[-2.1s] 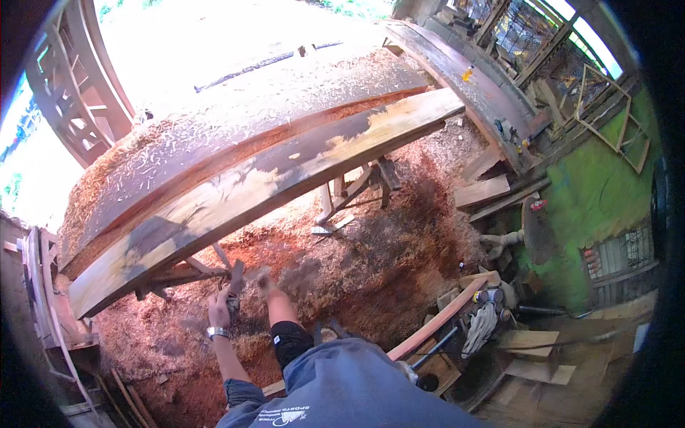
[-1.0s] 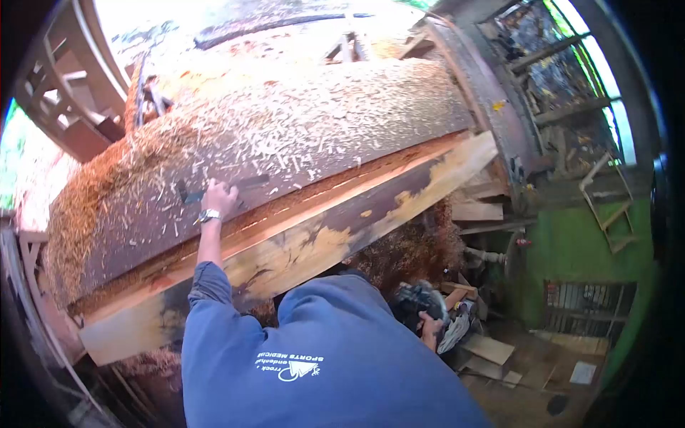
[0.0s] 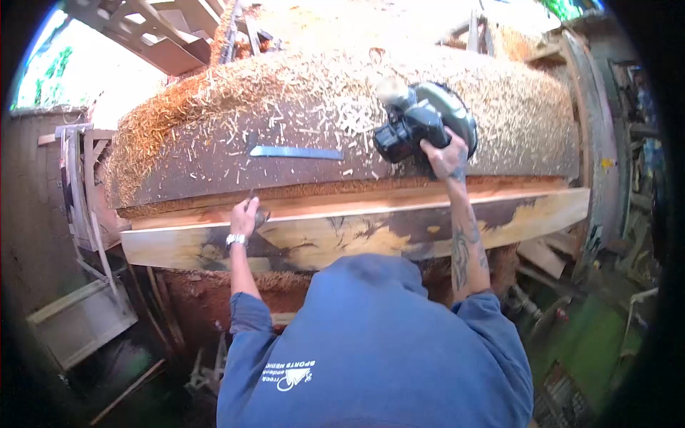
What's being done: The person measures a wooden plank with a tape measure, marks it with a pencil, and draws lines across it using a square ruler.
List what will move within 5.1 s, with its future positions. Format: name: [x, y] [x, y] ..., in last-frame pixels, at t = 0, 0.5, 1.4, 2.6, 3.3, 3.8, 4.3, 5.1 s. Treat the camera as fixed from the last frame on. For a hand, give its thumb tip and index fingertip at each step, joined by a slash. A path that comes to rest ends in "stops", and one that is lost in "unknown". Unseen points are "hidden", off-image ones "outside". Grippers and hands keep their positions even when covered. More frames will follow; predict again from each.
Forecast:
green tape measure: [260, 217] [348, 146] [331, 138] [333, 256] [397, 295] [420, 260] [492, 270] [491, 252]
yellow pencil: [252, 196] [280, 194] [341, 189] [347, 248] [514, 296] [513, 305] [474, 271] [544, 255]
left hand: [258, 197]/[258, 204] [354, 130]/[342, 134] [340, 166]/[346, 163] [340, 266]/[335, 247] [300, 285]/[297, 266] [315, 274]/[308, 268] [420, 287]/[411, 281] [392, 285]/[382, 280]
right hand: [423, 140]/[432, 131] [447, 207]/[457, 201] [346, 201]/[348, 200] [336, 252]/[341, 249] [501, 294]/[502, 294] [516, 301]/[509, 295] [461, 273]/[456, 278] [539, 256]/[531, 255]

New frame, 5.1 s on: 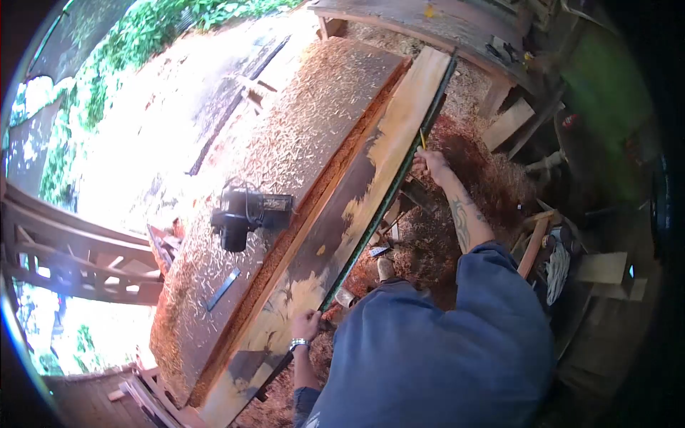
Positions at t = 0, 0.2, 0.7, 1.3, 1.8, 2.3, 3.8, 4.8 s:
green tape measure: [383, 205] [385, 187] [383, 188] [315, 302] [267, 384] [241, 398] [223, 412] [220, 416]
yellow pencil: [423, 140] [436, 178] [447, 252] [417, 292] [361, 340] [315, 371] hidden outside
left hand: [319, 314]/[315, 316] [321, 302]/[317, 305] [318, 298]/[315, 301] [280, 350]/[281, 349] [249, 409]/[249, 407] [227, 422]/[228, 421] outside outside/[212, 427]
right hand: [419, 149]/[417, 158] [430, 187]/[426, 193] [441, 260]/[439, 263] [411, 294]/[412, 298] [359, 344]/[366, 342] [316, 375]/[323, 375] outside outside

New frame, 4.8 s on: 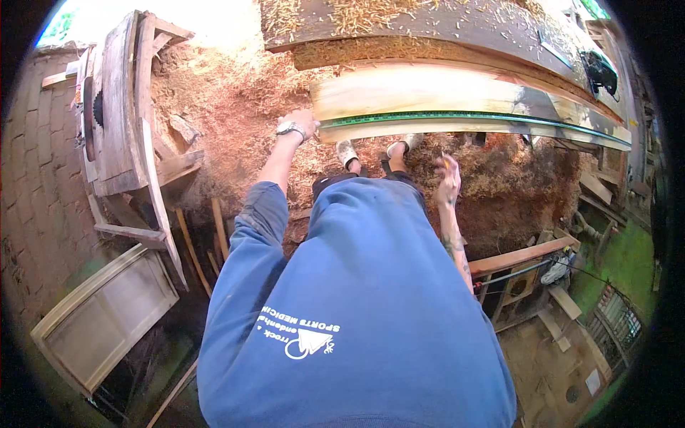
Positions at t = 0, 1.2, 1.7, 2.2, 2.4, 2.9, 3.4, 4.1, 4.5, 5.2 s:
green tape measure: [460, 114] [459, 117] [458, 116] [456, 116] [455, 116] [459, 117] [457, 116] [467, 116] [464, 117] [475, 119]
yellow pencil: [440, 164] [386, 155] [394, 135] [392, 139] [391, 145] stops
right hand: [452, 164]/[443, 157] [373, 149]/[374, 136] [385, 130]/[382, 123] [381, 132]/[380, 125] [379, 137]/[380, 128] [379, 140]/[380, 130] [378, 138]/[380, 128] [384, 144]/[388, 131] stops

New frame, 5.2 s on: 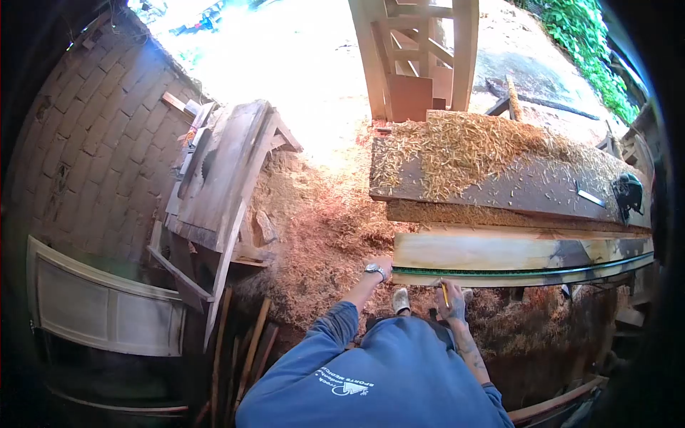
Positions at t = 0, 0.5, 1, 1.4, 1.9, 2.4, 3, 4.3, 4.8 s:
green tape measure: [514, 274] [517, 273] [517, 272] [519, 273] [523, 275] [545, 278] [544, 274] [539, 274] [538, 273]
yellow pencil: [445, 294] [445, 293] [450, 289] [439, 291] [451, 287] [455, 283] [452, 285] stops
right hand: [440, 291]/[445, 283] [440, 287]/[443, 283] [444, 281]/[446, 280] [437, 286]/[442, 284] [445, 280]/[446, 280] stops

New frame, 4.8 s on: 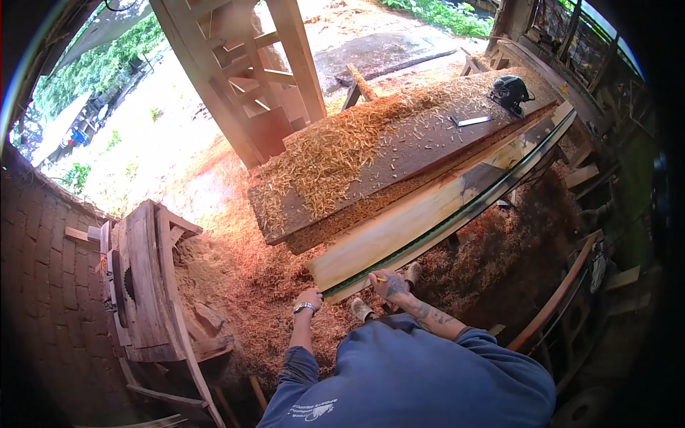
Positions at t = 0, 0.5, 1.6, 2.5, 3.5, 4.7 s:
green tape measure: [455, 216] [456, 215] [421, 237] [408, 244] [411, 244] [418, 241]
yellow pencil: [380, 279] [380, 279] [384, 282] [339, 307] [349, 305] [353, 306]
left hand: [321, 297]/[322, 299] [322, 298]/[321, 297] [318, 296]/[319, 296] [319, 298]/[320, 295] [336, 292]/[321, 294] [336, 293]/[323, 294]
right hand: [372, 276]/[373, 277] [371, 276]/[372, 277] [372, 277]/[371, 275] [337, 313]/[333, 301] [347, 310]/[339, 295] [347, 312]/[340, 295]

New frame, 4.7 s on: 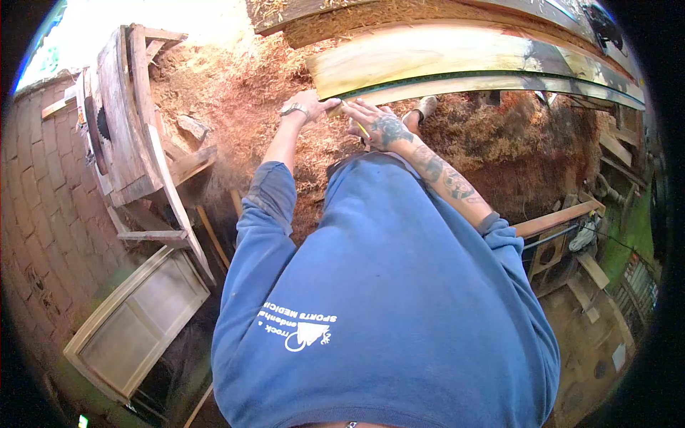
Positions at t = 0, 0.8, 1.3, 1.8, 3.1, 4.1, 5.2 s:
green tape measure: [466, 75] [461, 76] [461, 75] [461, 75] [466, 74] [498, 72] [521, 77]
yellow pencil: [360, 126] [364, 127] [364, 127] [369, 126] [388, 117] [417, 101] [479, 164]
right hand: [351, 132]/[346, 107] [356, 128]/[355, 107] [356, 127]/[354, 106] [361, 127]/[361, 106] [377, 114]/[381, 95] [415, 86]/[394, 94] [477, 147]/[463, 151]

